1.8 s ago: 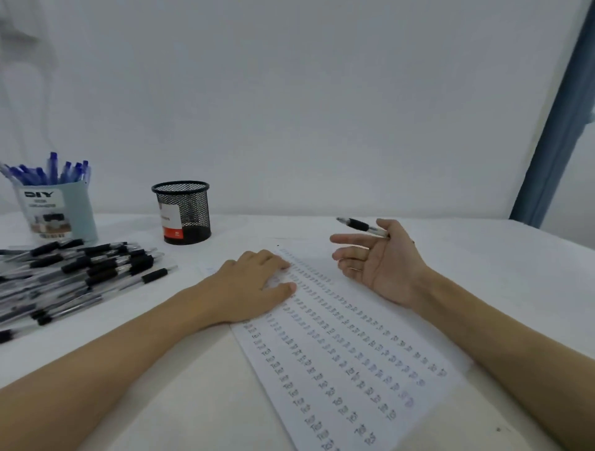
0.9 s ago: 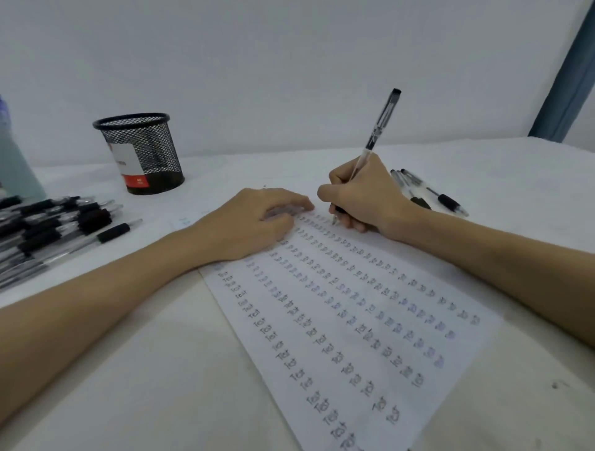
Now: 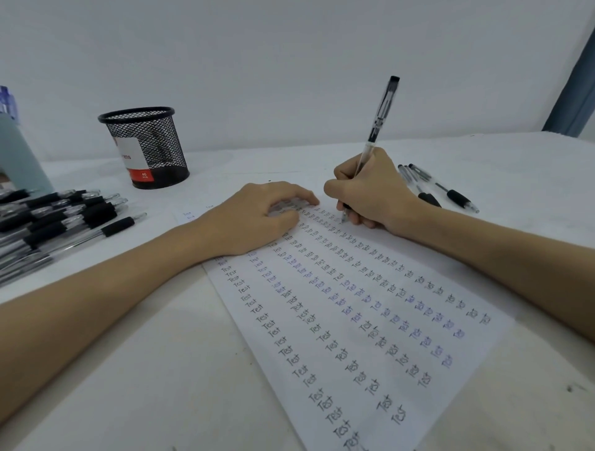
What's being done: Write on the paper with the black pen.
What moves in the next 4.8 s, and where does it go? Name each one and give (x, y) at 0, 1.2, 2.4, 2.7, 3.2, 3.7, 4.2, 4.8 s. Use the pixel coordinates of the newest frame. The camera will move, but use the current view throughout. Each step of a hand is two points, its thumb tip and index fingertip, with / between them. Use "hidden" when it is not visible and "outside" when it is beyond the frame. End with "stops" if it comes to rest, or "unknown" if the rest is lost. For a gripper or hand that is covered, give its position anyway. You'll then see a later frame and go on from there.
white sheet of paper with writing: (344, 302) (344, 302) (333, 288) (322, 285) stops
clear pen with black grip: (371, 144) (381, 143) (385, 164) (378, 194) (411, 193) (408, 188) stops
left hand: (298, 211)/(324, 201) (301, 213)/(319, 204) (312, 214)/(309, 204) (310, 214)/(310, 205) (310, 214)/(311, 204) (217, 213)/(233, 211) outside outside
right hand: (335, 189)/(357, 191) (334, 176)/(350, 188) (367, 162)/(367, 171) (365, 186)/(367, 175) (406, 185)/(396, 183) (342, 132)/(347, 145) (60, 257)/(31, 263) (54, 260)/(18, 258)

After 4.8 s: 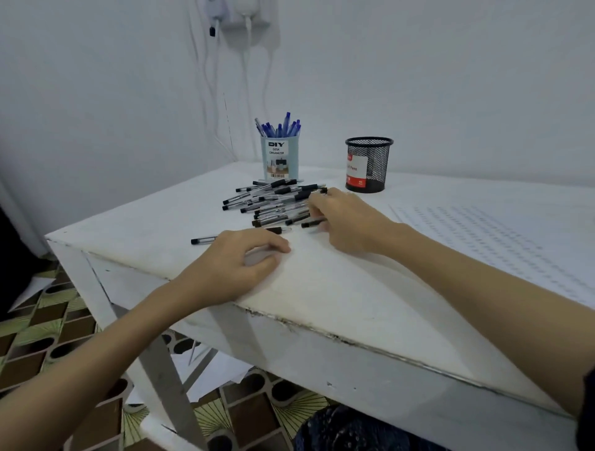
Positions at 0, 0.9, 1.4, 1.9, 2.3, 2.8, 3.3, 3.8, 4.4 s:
white sheet of paper with writing: (497, 246) (520, 299) (514, 299) (514, 304) stops
clear pen with black grip: (321, 210) outside outside outside (587, 194) (586, 195) (585, 194) (591, 194) outside
left hand: (278, 254)/(293, 250) (508, 222)/(511, 215) (502, 231)/(504, 223) (480, 235)/(487, 217) (482, 236)/(488, 217) (481, 236)/(489, 218) (481, 236)/(489, 218) (480, 236)/(490, 219) (485, 237)/(489, 220)
right hand: (328, 221)/(317, 215) outside outside/(551, 181) (525, 195)/(527, 216) (532, 226)/(566, 230) (530, 225)/(565, 225) (532, 224)/(566, 226) (536, 224)/(569, 226) (537, 205)/(555, 216)

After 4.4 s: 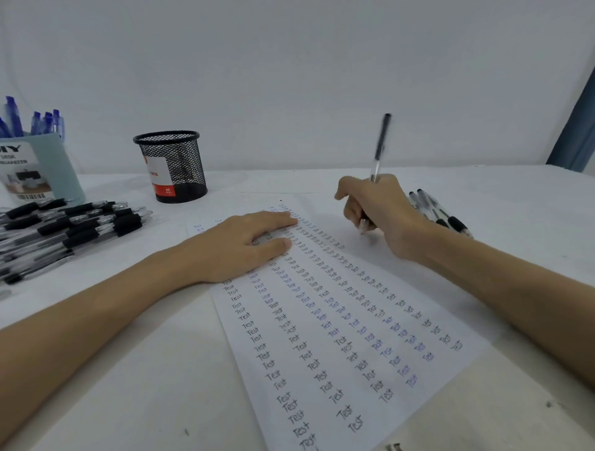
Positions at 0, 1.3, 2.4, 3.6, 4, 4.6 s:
white sheet of paper with writing: (332, 311) (312, 303) (263, 257) (315, 310) (317, 299) (325, 303)
clear pen with black grip: (376, 172) (398, 225) hidden hidden hidden hidden
clear pen with black grip: hidden hidden hidden (380, 173) (373, 175) (370, 182)
left hand: (294, 240)/(302, 217) (290, 235)/(284, 218) outside (293, 239)/(301, 230) (314, 241)/(314, 222) (288, 233)/(307, 222)
right hand: (336, 196)/(349, 206) (380, 219)/(396, 215) outside (390, 86)/(398, 163) (380, 98)/(387, 160) (321, 183)/(329, 214)

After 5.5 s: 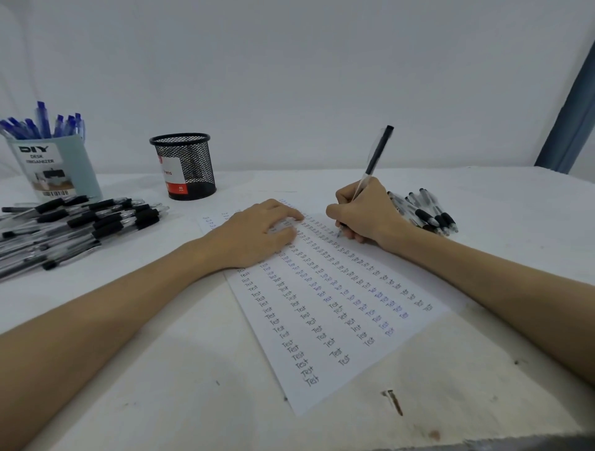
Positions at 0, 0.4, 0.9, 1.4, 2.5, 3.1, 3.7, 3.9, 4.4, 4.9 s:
white sheet of paper with writing: (324, 285) (324, 285) (324, 285) (324, 285) (324, 285) (318, 284) (313, 274) (304, 264) stops
clear pen with black grip: (365, 179) (366, 178) (363, 180) (362, 178) (375, 173) (368, 183) (397, 218) (405, 219) hidden hidden
left hand: (296, 228)/(307, 218) (297, 228)/(307, 218) (297, 228)/(308, 218) (296, 227)/(308, 217) (307, 227)/(307, 217) (310, 238)/(311, 219) (309, 230)/(304, 218) (309, 231)/(305, 219) (128, 276)/(152, 259) outside/(12, 297)
right hand: (337, 213)/(354, 213) (337, 211)/(354, 212) (335, 213)/(353, 211) (337, 212)/(354, 210) (343, 197)/(354, 198) (356, 172)/(351, 185) (394, 219)/(397, 212) (396, 220)/(402, 207) (259, 185)/(272, 190) (92, 232)/(74, 226)

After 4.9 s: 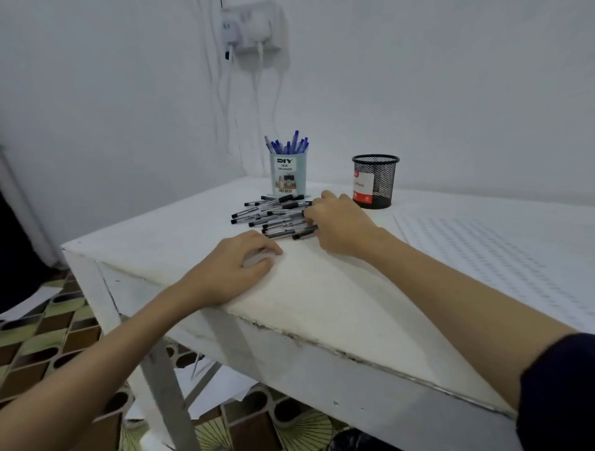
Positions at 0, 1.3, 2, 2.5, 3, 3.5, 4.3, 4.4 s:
white sheet of paper with writing: (483, 265) (498, 299) (527, 324) stops
clear pen with black grip: (311, 229) (591, 201) (582, 221) (589, 217) (590, 218) (590, 216) (590, 216) outside
left hand: (273, 255)/(283, 252) (493, 250)/(500, 242) (511, 265)/(501, 250) stops
right hand: (322, 221)/(309, 215) outside/(574, 189) (525, 220)/(537, 242) (540, 242)/(582, 252) (547, 246)/(586, 250) (549, 244)/(584, 251) (551, 244)/(584, 251) (550, 237)/(581, 248)

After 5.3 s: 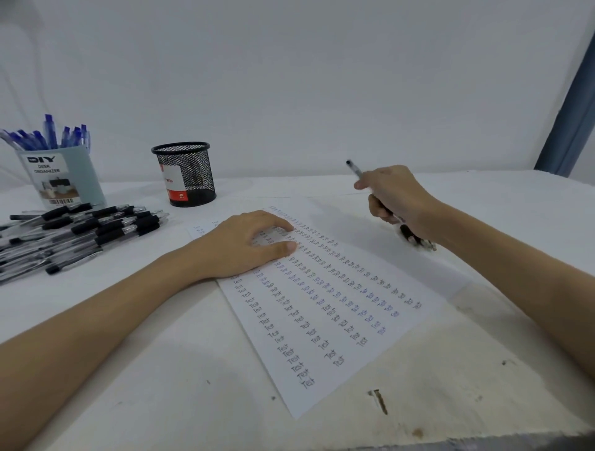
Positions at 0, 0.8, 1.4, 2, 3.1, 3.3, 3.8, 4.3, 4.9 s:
white sheet of paper with writing: (318, 288) (325, 288) (297, 239) (297, 239) (323, 301) (318, 300) (324, 303) stops
clear pen with black grip: (376, 193) (387, 208) (387, 208) (387, 208) hidden hidden hidden hidden hidden
clear pen with black grip: hidden hidden (114, 228) (111, 198) (372, 176) (365, 192) stops
left hand: (303, 243)/(299, 230) (292, 240)/(290, 222) (5, 309)/(40, 290) (12, 307)/(38, 288) (310, 246)/(313, 228) (306, 248)/(312, 229) stops
right hand: (360, 184)/(358, 193) (375, 192)/(395, 193) (131, 227)/(112, 219) (145, 209)/(127, 197) (353, 164)/(321, 192) (323, 188)/(319, 219) (339, 219)/(357, 222) stops

